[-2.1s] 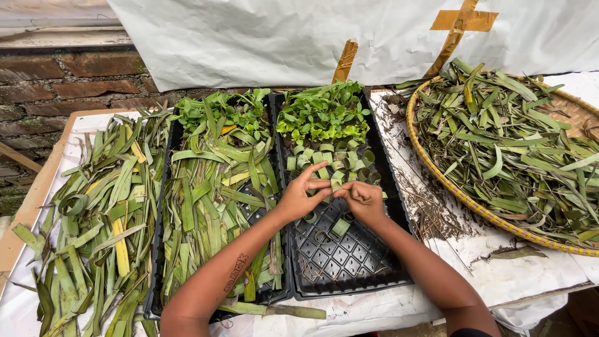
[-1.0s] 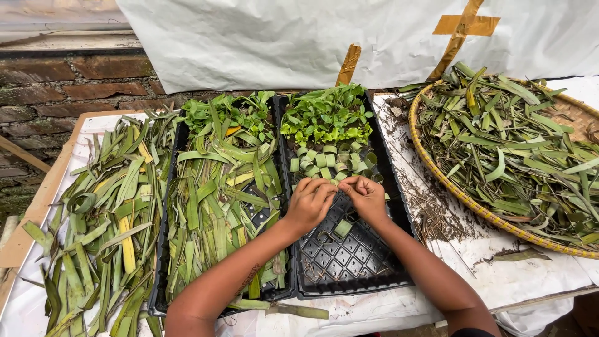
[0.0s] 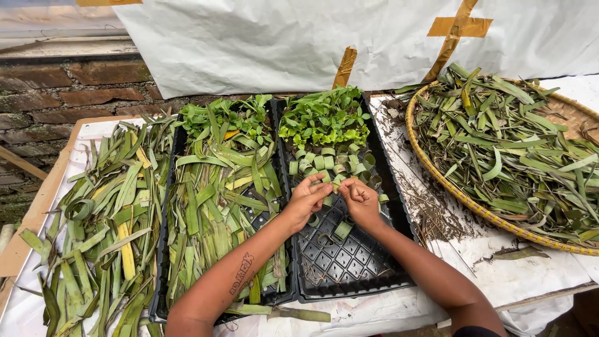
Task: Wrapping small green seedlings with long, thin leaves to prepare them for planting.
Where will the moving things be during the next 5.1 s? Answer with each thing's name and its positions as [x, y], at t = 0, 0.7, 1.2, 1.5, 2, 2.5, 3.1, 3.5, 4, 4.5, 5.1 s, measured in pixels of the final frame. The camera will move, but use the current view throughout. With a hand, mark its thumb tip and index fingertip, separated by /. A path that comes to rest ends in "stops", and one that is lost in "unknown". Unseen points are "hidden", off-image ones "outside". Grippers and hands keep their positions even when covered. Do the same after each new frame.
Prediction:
thin wooden pin: hidden [349, 203] [361, 191] [350, 196] hidden hidden hidden [344, 189] [342, 190] [342, 185] hidden
left hand: [330, 186]/[322, 174] [326, 184]/[319, 171] [327, 186]/[321, 167] [327, 188]/[321, 168] [331, 191]/[318, 162] [329, 191]/[319, 162] [326, 190]/[314, 168] [327, 188]/[316, 169] [324, 188]/[312, 171] [320, 188]/[309, 173] [323, 190]/[314, 174]
right hand: [337, 185]/[359, 205] [339, 188]/[356, 207] [353, 185]/[339, 183] [337, 189]/[334, 181] [336, 191]/[333, 184] [334, 185]/[332, 179] [330, 188]/[334, 187] [330, 184]/[333, 183] [330, 186]/[333, 184] [333, 183]/[333, 179] [327, 191]/[334, 194]

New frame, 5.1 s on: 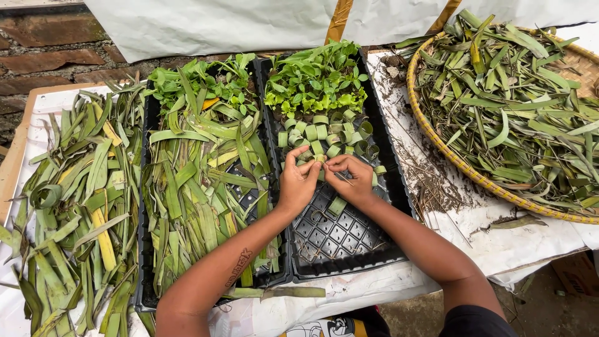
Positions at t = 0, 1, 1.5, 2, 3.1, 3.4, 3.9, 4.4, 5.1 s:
thin wooden pin: hidden hidden hidden hidden [336, 166] [339, 165] [344, 158] [344, 155] [347, 154]
left hand: [317, 164]/[307, 147] [318, 167]/[307, 152] [321, 172]/[314, 155] [321, 170]/[315, 154] [316, 162]/[298, 149] [315, 161]/[295, 146] [322, 162]/[301, 149] [320, 162]/[302, 152] [324, 163]/[305, 145]
right hand: [322, 166]/[329, 170] [323, 168]/[331, 171] [323, 172]/[331, 173] [326, 167]/[330, 165] [325, 166]/[330, 162] [328, 167]/[333, 162] [331, 161]/[335, 157] [335, 157]/[336, 153] [335, 156]/[336, 152]

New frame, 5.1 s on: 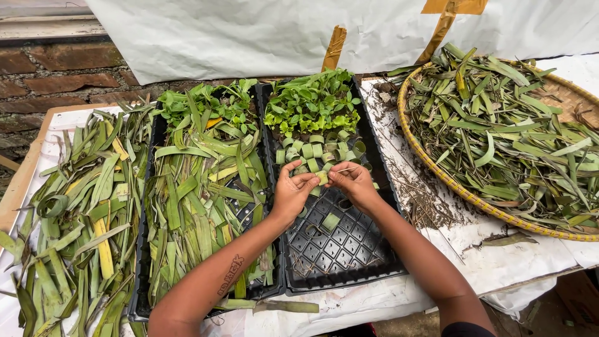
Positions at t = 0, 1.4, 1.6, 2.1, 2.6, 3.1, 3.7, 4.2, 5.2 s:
yellow-green leaf strip ring: [322, 177] [324, 184] [326, 183] [325, 183] [320, 182] [319, 181] [316, 181] [318, 181] [318, 164]
left hand: [319, 179]/[302, 162] [320, 183]/[304, 164] [320, 182]/[304, 163] [319, 183]/[306, 162] [315, 183]/[303, 163] [319, 185]/[304, 164] [317, 183]/[298, 163] [317, 182]/[304, 165] [318, 166]/[306, 157]
right hand: [330, 173]/[330, 169] [330, 178]/[333, 174] [332, 177]/[334, 174] [332, 178]/[334, 175] [325, 179]/[328, 175] [325, 179]/[326, 175] [322, 181]/[322, 175] [325, 181]/[326, 174] [320, 169]/[325, 158]

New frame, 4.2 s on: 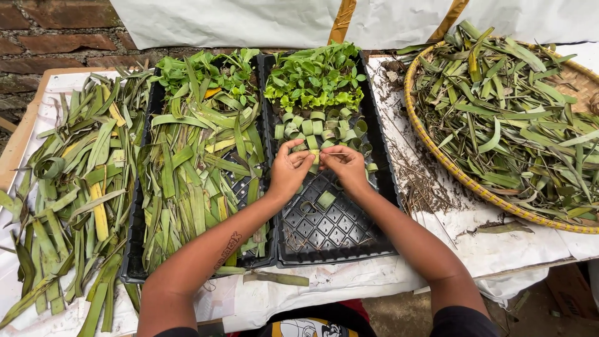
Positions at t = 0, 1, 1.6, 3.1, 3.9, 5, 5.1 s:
yellow-green leaf strip ring: [314, 157] [316, 142] [320, 140] [313, 156] [296, 155] stops
long pale green leaf strip: hidden hidden hidden hidden hidden [228, 134] [242, 127]
left hand: [313, 158]/[302, 141] [315, 142]/[304, 132] [315, 139]/[306, 123] [317, 150]/[305, 123] [272, 151]/[275, 135] [226, 131]/[222, 115] [238, 130]/[228, 110]
right hand: [321, 157]/[323, 150] [317, 145]/[323, 134] [329, 133]/[328, 134] [336, 135]/[329, 136] [334, 135]/[327, 137] [338, 132]/[331, 134] [339, 132]/[331, 134]

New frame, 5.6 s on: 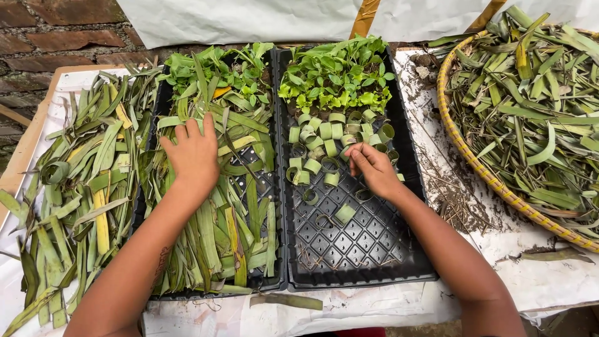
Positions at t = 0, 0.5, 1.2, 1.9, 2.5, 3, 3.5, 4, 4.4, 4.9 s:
gray-green leaf strip: hidden hidden hidden hidden [217, 141] [222, 138] [329, 159] [340, 157] [344, 149] [352, 157]
long pale green leaf strip: [221, 137] [190, 138] hidden hidden hidden hidden hidden hidden hidden hidden
left hand: [214, 162]/[210, 115] [238, 171]/[223, 139] [232, 152]/[225, 113] [254, 165]/[242, 136] [245, 162]/[244, 130] [249, 173]/[239, 143] [323, 180]/[303, 139] [344, 169]/[330, 128] [343, 155]/[327, 120] [344, 168]/[340, 134]
right hand: [356, 152]/[346, 156] [356, 151]/[347, 156] [357, 152]/[348, 156] [356, 154]/[347, 159] [356, 153]/[347, 157] [360, 150]/[350, 154] [343, 171]/[340, 152] [341, 174]/[343, 176] [342, 171]/[344, 184] [360, 150]/[355, 170]

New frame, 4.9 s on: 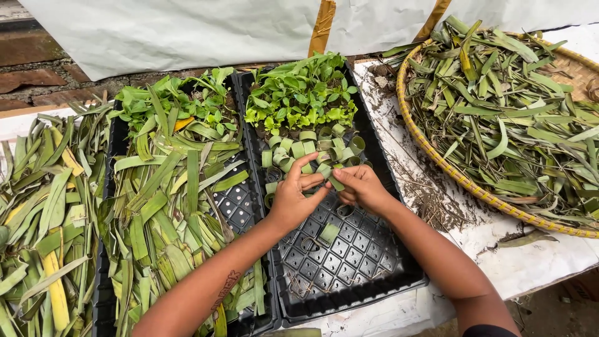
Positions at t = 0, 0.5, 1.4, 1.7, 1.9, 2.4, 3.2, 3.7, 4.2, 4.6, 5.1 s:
left hand: [324, 187]/[315, 154] [325, 189]/[316, 153] [321, 185]/[330, 167] [333, 190]/[329, 162] [326, 185]/[312, 151] [323, 176]/[301, 146] [324, 176]/[309, 159] [321, 175]/[309, 161] [325, 177]/[313, 160] [327, 179]/[315, 160] [330, 183]/[316, 159]
right hand: [336, 167]/[335, 187] [331, 175]/[331, 172] [329, 180]/[328, 180] [333, 179]/[334, 181] [331, 179]/[334, 180] [325, 182]/[327, 177] [337, 178]/[332, 163] [338, 174]/[334, 165] [339, 175]/[334, 167] [337, 177]/[333, 171] [335, 183]/[326, 177]

